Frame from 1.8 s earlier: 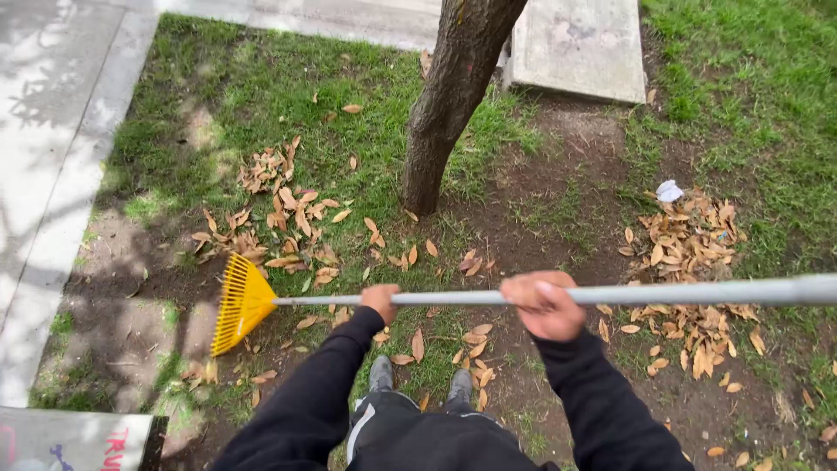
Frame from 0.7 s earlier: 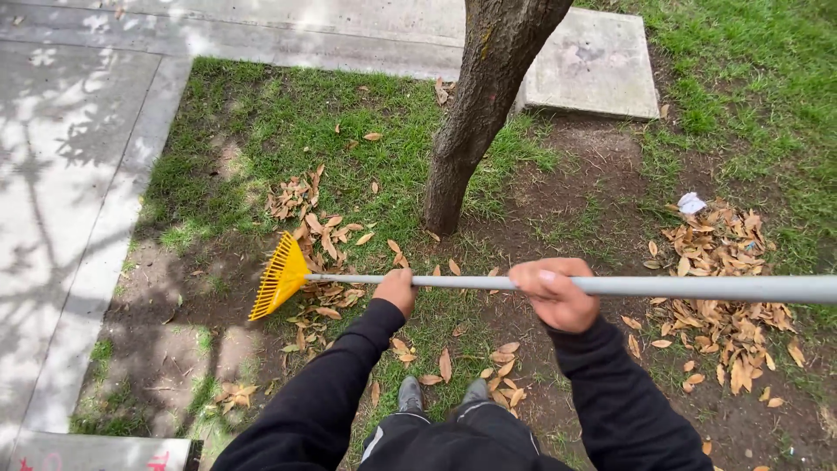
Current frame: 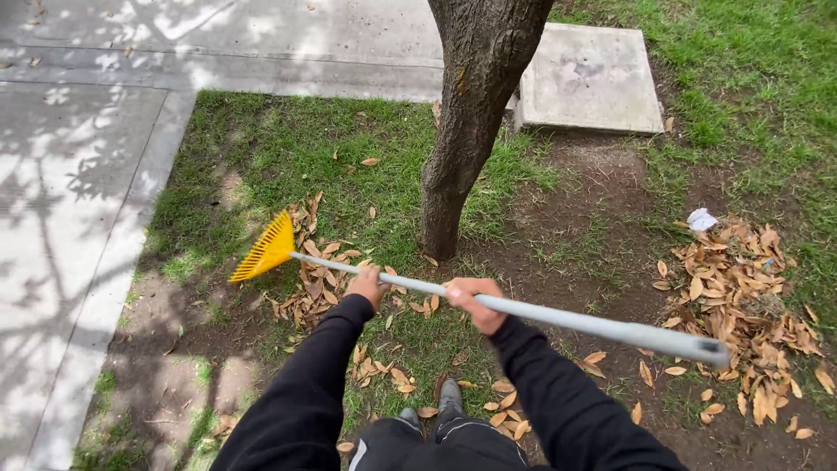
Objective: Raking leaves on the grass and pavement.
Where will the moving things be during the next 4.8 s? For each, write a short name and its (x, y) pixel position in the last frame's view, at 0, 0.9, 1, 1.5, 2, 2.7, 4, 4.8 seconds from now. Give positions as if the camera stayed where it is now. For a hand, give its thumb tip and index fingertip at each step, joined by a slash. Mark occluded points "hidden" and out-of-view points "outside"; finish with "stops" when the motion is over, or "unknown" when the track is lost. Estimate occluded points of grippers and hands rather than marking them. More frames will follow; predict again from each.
yellow leaf rake with gray handle: (399, 281) (422, 306) (446, 337) (374, 280) (434, 422) (409, 468) outside outside
small heap of dry brown leaves: (318, 281) (345, 277) (338, 291) (334, 313) (332, 317) (343, 338) (226, 462) (329, 428)
left hand: (387, 285)/(378, 269) (422, 306)/(419, 301) (451, 339)/(451, 332) (378, 272)/(378, 269) (430, 409)/(435, 400) (408, 452)/(433, 454) (305, 462)/(307, 454) (371, 464)/(372, 459)
right hand: (457, 294)/(460, 308) (507, 353)/(512, 377) (584, 428)/(587, 456) (402, 335)/(408, 349) outside outside outside outside

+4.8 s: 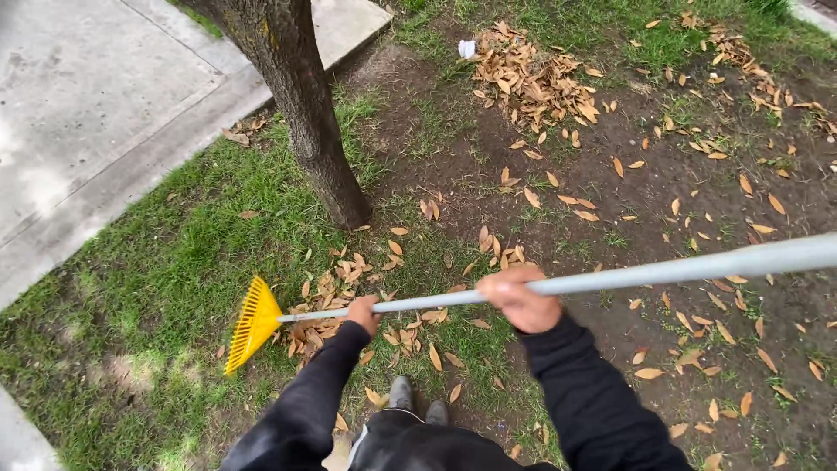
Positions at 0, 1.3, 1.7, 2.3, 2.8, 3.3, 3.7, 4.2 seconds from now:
yellow leaf rake with gray handle: (405, 305) (542, 236) (405, 220) (388, 167) (397, 120) (332, 214) (372, 216) (226, 317)
small heap of dry brown leaves: (333, 314) (357, 303) (342, 272) (375, 231) (310, 228) (326, 243) (277, 277) (203, 309)
left hand: (384, 313)/(383, 309) (525, 247)/(520, 243) (391, 229)/(389, 229) (383, 190)/(380, 182) (386, 148)/(386, 143) (323, 223)/(320, 223) (379, 224)/(373, 225) (242, 311)/(236, 310)
right hand: (504, 289)/(509, 302) (835, 202)/outside (529, 179)/(526, 188) (500, 97)/(509, 109) (502, 19)/(518, 47) (419, 173)/(423, 187) (469, 129)/(488, 147) (267, 288)/(283, 294)

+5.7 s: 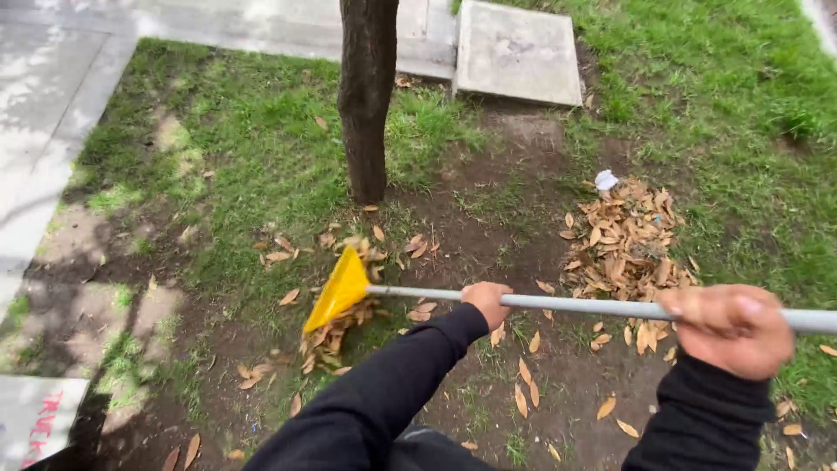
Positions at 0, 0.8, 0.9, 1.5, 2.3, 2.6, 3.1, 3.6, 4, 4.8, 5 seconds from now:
yellow leaf rake with gray handle: (523, 301) (523, 282) (536, 288) (458, 244) (566, 263) (588, 283) (437, 282) (436, 247) (497, 230) (601, 263) (647, 270)
small heap of dry brown leaves: (347, 311) (364, 303) (371, 298) (370, 312) (379, 326) (393, 324) (411, 306) (411, 306) (378, 280) (412, 332) (421, 340)
left hand: (508, 304)/(505, 299) (507, 293)/(505, 289) (526, 304)/(519, 300) (429, 249)/(430, 245) (530, 266)/(531, 263) (564, 296)/(561, 292) (416, 288)/(415, 284) (416, 257)/(416, 255) (481, 241)/(481, 237) (564, 276)/(558, 272) (613, 275)/(612, 269)
right hand: (743, 300)/(733, 334) (729, 262)/(726, 300) (782, 282)/(771, 323) (546, 232)/(551, 250) (743, 244)/(748, 264) outside/(832, 306) (529, 275)/(519, 275) (555, 242)/(554, 258) (644, 208)/(650, 237) (810, 231)/(808, 262) outside

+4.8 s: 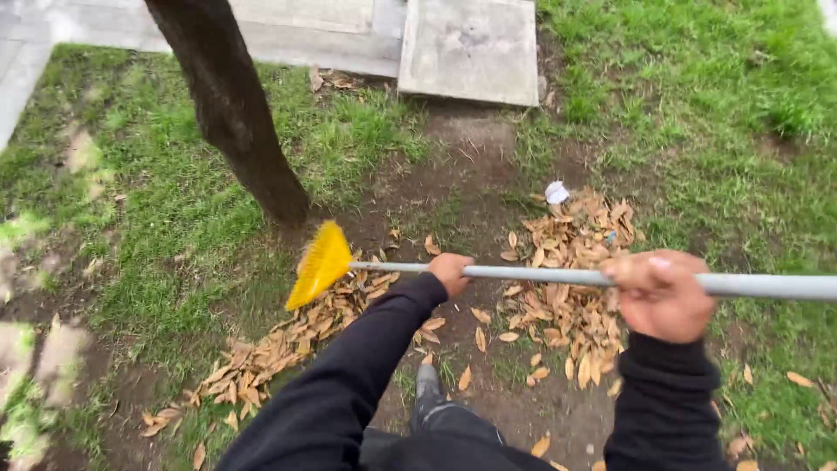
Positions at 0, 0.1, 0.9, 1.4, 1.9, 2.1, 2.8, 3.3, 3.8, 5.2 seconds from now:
yellow leaf rake with gray handle: (487, 272) (530, 285) (550, 292) (404, 289) (507, 297) (416, 302) (353, 328) (352, 334) (322, 303) (452, 248)
small heap of dry brown leaves: (307, 327) (308, 339) (323, 337) (362, 299) (363, 328) (379, 324) stops
left hand: (474, 279)/(469, 273) (516, 283)/(518, 276) (533, 289)/(533, 282) (396, 279)/(391, 280) (489, 298)/(490, 293) (402, 298)/(403, 296) (353, 314)/(359, 312) (353, 329)/(356, 322) (320, 290)/(316, 294) (443, 264)/(437, 262)
right hand: (665, 265)/(664, 299) (769, 291)/(759, 332) (716, 315)/(735, 315) (533, 307)/(524, 321) (764, 295)/(755, 338) (562, 296)/(546, 314) (502, 330)/(494, 337) (445, 321)/(464, 338) (406, 283)/(414, 298) (619, 178)/(610, 202)

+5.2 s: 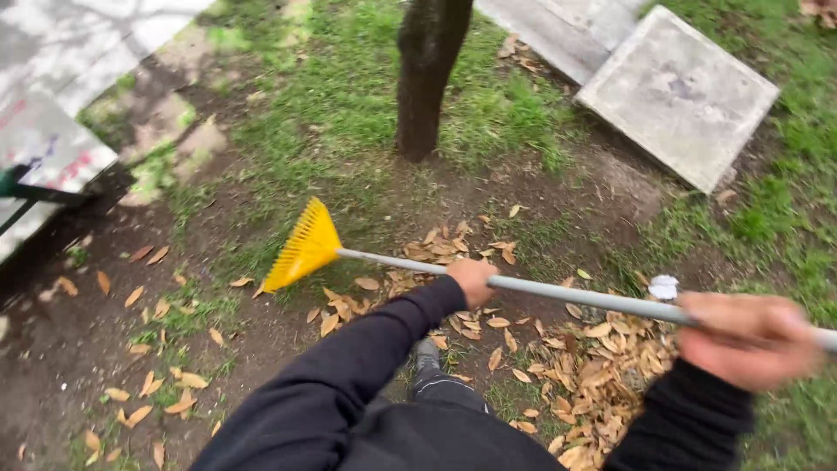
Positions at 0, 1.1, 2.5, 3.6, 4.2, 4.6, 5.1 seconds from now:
yellow leaf rake with gray handle: (510, 284) (269, 306) (141, 345) (241, 347) (264, 353) (328, 333) (336, 332)
left hand: (492, 292)/(487, 287) (280, 298)/(276, 302) (176, 332)/(175, 333) (263, 332)/(256, 334) (289, 341)/(287, 335) (347, 326)/(351, 321) (356, 324)/(351, 326)
right hand: (736, 301)/(711, 321) (325, 305)/(334, 319) (153, 368)/(157, 372) (276, 371)/(273, 380) (333, 394)/(349, 406) (398, 364)/(409, 390) (446, 361)/(453, 384)

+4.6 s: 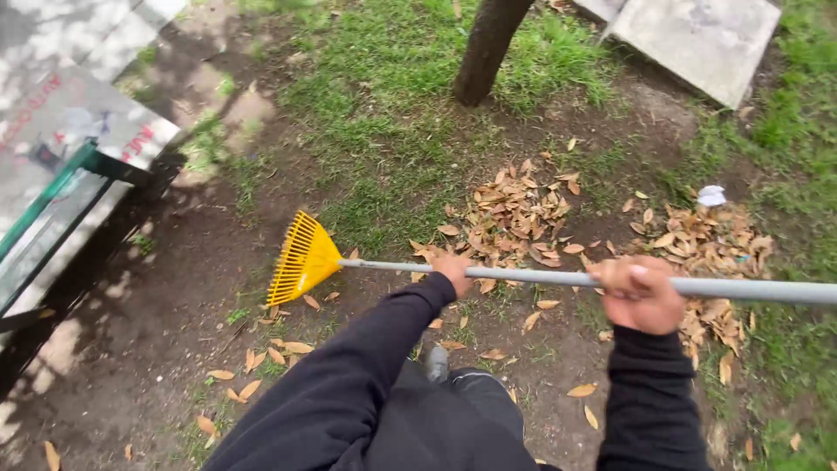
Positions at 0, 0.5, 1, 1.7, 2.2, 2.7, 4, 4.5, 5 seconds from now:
yellow leaf rake with gray handle: (487, 272) (501, 268) (696, 302) (633, 287) (814, 354) (686, 309) (759, 348) (730, 323) (725, 367)
small heap of dry brown leaves: (507, 222) (507, 222) (562, 237) (541, 251) (573, 261) (551, 254) (599, 290) (565, 298) (603, 342)
left hand: (471, 275)/(472, 271) (487, 270)/(479, 273) (673, 293)/(657, 292) (601, 273)/(581, 283) (777, 353)/(774, 346) (633, 298)/(625, 297) (699, 343)/(699, 337) (665, 314)/(662, 310) (666, 357)/(659, 350)
right hand: (644, 269)/(646, 294) (686, 262)/(686, 287) outside outside outside outside outside outside outside

